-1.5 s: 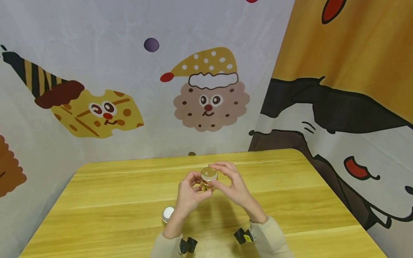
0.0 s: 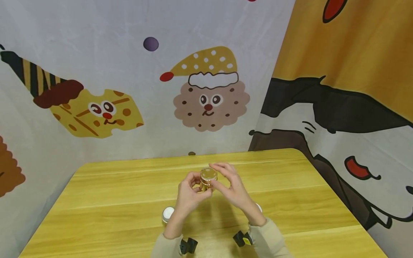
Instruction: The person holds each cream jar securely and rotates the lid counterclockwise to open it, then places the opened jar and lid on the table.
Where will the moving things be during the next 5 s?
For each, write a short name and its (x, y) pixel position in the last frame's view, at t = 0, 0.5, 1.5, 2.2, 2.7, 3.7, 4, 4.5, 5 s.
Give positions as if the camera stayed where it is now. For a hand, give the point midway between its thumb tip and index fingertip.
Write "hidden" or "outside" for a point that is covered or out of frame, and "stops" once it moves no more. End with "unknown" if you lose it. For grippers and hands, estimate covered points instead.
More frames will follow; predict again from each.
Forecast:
gold lid with white lining: (208, 174) (208, 174) (208, 175) (209, 174) (216, 171) (229, 176) (232, 179) (235, 183) (236, 185)
right hand: (211, 174) (211, 175) (210, 175) (211, 174) (217, 172) (232, 178) (234, 181) (236, 183) (235, 184)

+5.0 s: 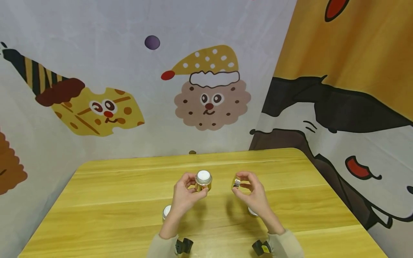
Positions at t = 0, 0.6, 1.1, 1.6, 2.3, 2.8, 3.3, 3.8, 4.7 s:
gold lid with white lining: (236, 183) (238, 186) (237, 190) (237, 196) (238, 199) (237, 203) stops
right hand: (236, 183) (234, 187) (233, 191) (234, 197) (235, 201) (234, 205) (233, 207) stops

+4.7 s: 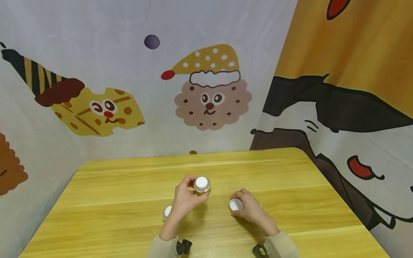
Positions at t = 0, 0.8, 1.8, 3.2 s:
gold cream jar with white top: (202, 186) (204, 190) (202, 200) (200, 206)
left hand: (205, 189) (206, 194) (203, 205) (200, 211)

